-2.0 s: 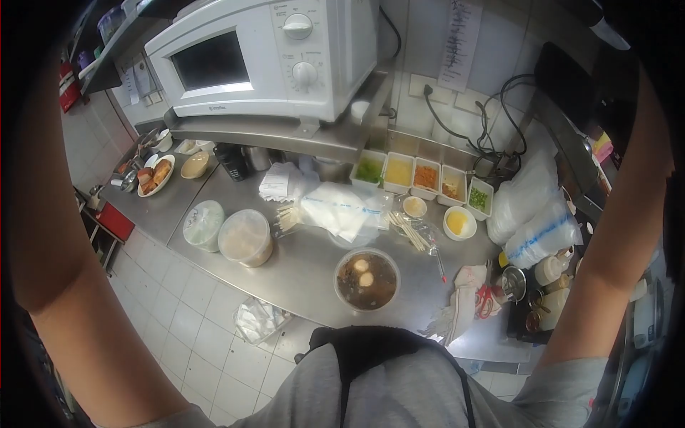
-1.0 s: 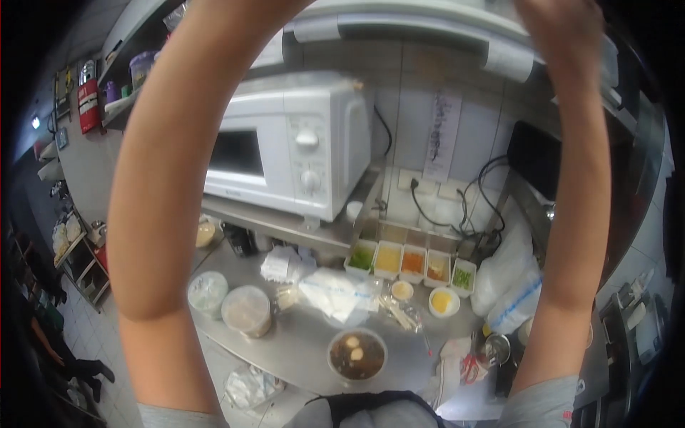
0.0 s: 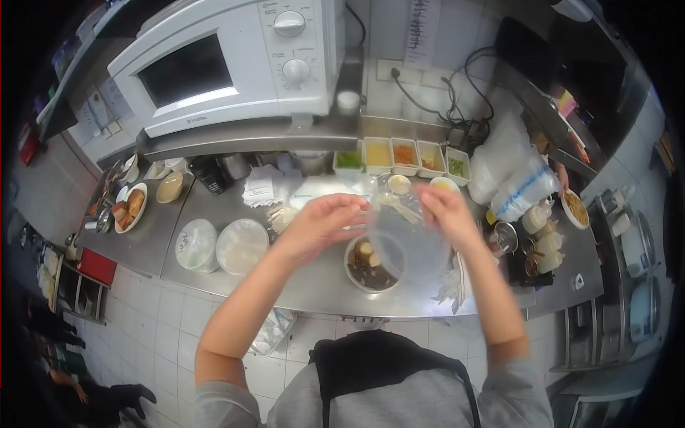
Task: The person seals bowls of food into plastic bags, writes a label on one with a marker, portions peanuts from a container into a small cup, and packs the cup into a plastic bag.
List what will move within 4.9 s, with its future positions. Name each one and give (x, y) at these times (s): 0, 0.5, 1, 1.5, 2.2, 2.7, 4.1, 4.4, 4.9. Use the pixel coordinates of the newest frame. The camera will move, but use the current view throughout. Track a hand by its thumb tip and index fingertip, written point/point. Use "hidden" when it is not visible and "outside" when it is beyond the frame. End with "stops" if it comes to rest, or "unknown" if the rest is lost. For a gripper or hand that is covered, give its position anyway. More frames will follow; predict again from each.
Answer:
clear round plastic lid: (408, 235) (378, 261) (379, 267) (372, 261) stops
small strip of tape: hidden hidden hidden hidden (556, 301) (550, 338) hidden hidden hidden
left hand: (355, 208)/(365, 205) (372, 250)/(380, 236) (388, 264)/(381, 231) (443, 251)/(441, 230) (549, 288)/(549, 293) (547, 284)/(545, 285) (341, 255)/(332, 252) (312, 257)/(303, 253) (313, 269)/(307, 268)
right hand: (423, 196)/(413, 191) (401, 247)/(401, 238) (386, 251)/(395, 232) (516, 282)/(508, 278) (560, 300)/(558, 303) (548, 349)/(547, 350) (402, 267)/(403, 243) (493, 153)/(505, 136) (530, 122)/(535, 118)

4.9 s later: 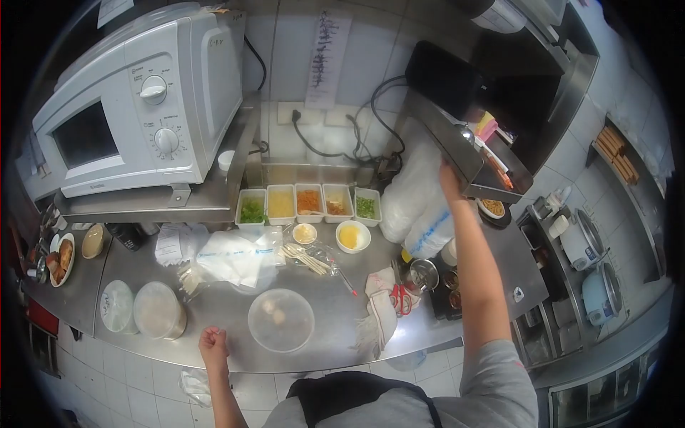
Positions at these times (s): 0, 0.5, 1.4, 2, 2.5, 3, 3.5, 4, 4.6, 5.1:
clear plastic bag: hidden (366, 152) (375, 387) (365, 412) (262, 425) (237, 427) (242, 422) (257, 417) (237, 397) (230, 393)
left hand: (223, 331)/(217, 330) (226, 308)/(226, 305) (377, 409)/(343, 395) outside outside/(245, 421) outside outside/(224, 425) outside/(242, 425) outside (203, 400)/(191, 379)
right hand: (443, 153)/(449, 147) (336, 199)/(331, 195) (374, 378)/(378, 372) (389, 391)/(379, 385) outside outside/(380, 418) outside/(371, 419) outside/(273, 417) (259, 397)/(257, 378) (277, 398)/(267, 377)

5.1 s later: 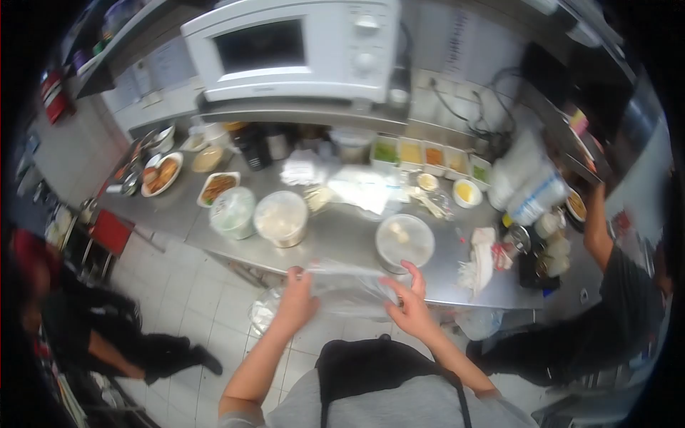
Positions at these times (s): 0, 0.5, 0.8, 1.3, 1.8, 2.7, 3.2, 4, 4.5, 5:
round clear tub of soup: (405, 244) (405, 249) (409, 265) (422, 286) (410, 260) (370, 246) stops
clear round plastic lid: (405, 240) (405, 244) (410, 260) (422, 283) (411, 257) (369, 243) stops
clear plastic bag: (348, 291) (349, 226) (353, 231) (369, 240) (367, 250) (367, 254) (370, 259) (362, 256) (366, 256) (370, 255)
left hand: (312, 299)/(309, 274) (322, 252)/(313, 223) (329, 251)/(327, 224) (346, 258)/(338, 230) (361, 271)/(355, 237) (353, 273)/(350, 275) (356, 270)/(352, 269) (336, 248)/(333, 254) (331, 224)/(327, 228) (343, 237)/(338, 225)
right hand: (393, 302)/(394, 276) (414, 267)/(432, 268) (423, 285)/(428, 288) (436, 307)/(432, 301) (440, 277)/(423, 274) (402, 252)/(401, 251) (404, 251)/(406, 251) (406, 251)/(402, 244) (341, 247)/(347, 240) (397, 233)/(403, 215)

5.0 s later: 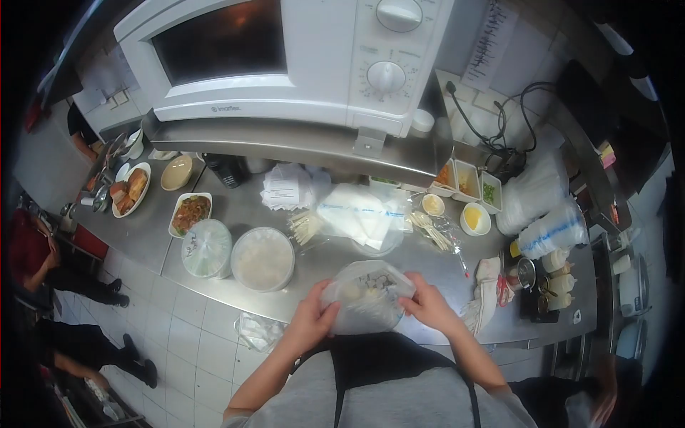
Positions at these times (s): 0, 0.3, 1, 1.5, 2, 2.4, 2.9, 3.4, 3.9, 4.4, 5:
clear plastic bag: (367, 296) (370, 283) (376, 263) (403, 269) (406, 268) (406, 267) (394, 272) (391, 267) (391, 267) (391, 267) (419, 275)
red-handled scissors: (506, 288) (506, 288) (506, 288) (505, 283) (503, 278) (511, 275) (552, 282) (579, 286) (583, 286) (573, 262) hidden
white fringed cloth: (485, 294) (485, 294) (485, 294) (487, 298) (496, 285) stops
left hand: (340, 307)/(333, 288) (350, 272)/(346, 249) (376, 272)/(389, 253) (388, 267)/(389, 255) (416, 272)/(411, 253) (406, 256)/(403, 249) (406, 256)/(406, 255) (368, 267)/(351, 206) (393, 249)/(383, 239) (364, 254)/(354, 240) (403, 251)/(406, 244)
right hand: (403, 295)/(411, 272) (409, 302)/(411, 278) (422, 299)/(426, 288) (503, 272)/(503, 272) (503, 283)/(510, 280) (526, 289)/(528, 252) (453, 269)/(449, 262) (584, 295)/(581, 279) (592, 289)/(592, 287) (576, 256)/(573, 257) (510, 283)/(520, 245)

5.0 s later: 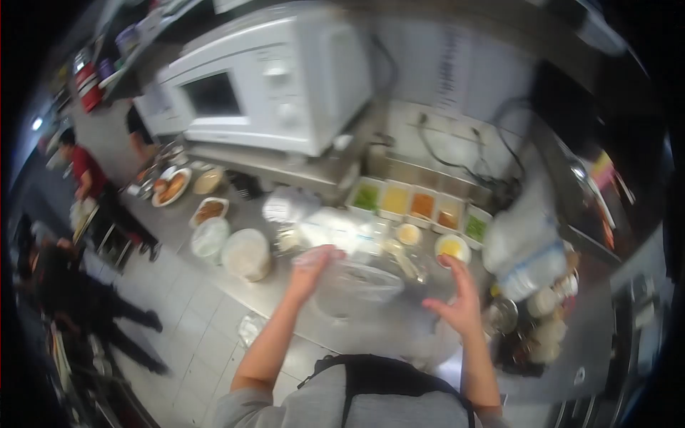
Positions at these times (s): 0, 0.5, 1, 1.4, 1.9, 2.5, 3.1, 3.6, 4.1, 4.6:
clear plastic bag: (356, 287) (342, 284) (354, 294) (361, 288) (352, 280) (349, 299) (349, 301) (356, 304) (354, 311) (348, 310)
left hand: (326, 253)/(337, 251) (319, 258)/(333, 250) (328, 275)/(334, 267) (331, 285)/(339, 283) (345, 279)/(342, 276) (351, 316)/(350, 291) (340, 282)/(351, 292) (333, 294)/(337, 298) (332, 303)/(334, 303) (335, 297)/(335, 297)
right hand: (424, 301)/(443, 262) (364, 267)/(354, 274) (370, 296)/(363, 293) (374, 292)/(368, 296) (348, 295)/(345, 283) (345, 297)/(343, 285) (341, 305)/(343, 301) (373, 319)/(373, 315) (386, 333)/(384, 333) (343, 310)/(345, 318)

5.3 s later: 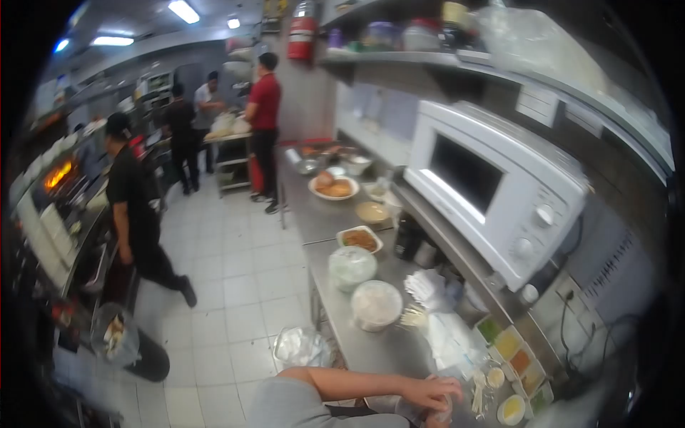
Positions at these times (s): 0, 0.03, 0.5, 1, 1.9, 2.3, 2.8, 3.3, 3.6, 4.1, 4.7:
clear plastic bag: (425, 404) (423, 405) (428, 403) (424, 411) (425, 409) (425, 409) (429, 415) (424, 410) (423, 409) (435, 418) (422, 416)
left hand: (438, 408)/(452, 403) (436, 407)/(452, 399) (425, 408)/(444, 402) (440, 401)/(438, 398) (427, 375)/(426, 372) (419, 401)/(430, 395) (417, 423)/(443, 411) (438, 410)/(447, 410) (438, 408)/(443, 408) (455, 406)/(459, 404) outside
right hand: (409, 389)/(413, 380) (410, 390)/(413, 381) (431, 403)/(432, 397) (437, 413)/(434, 405) unknown

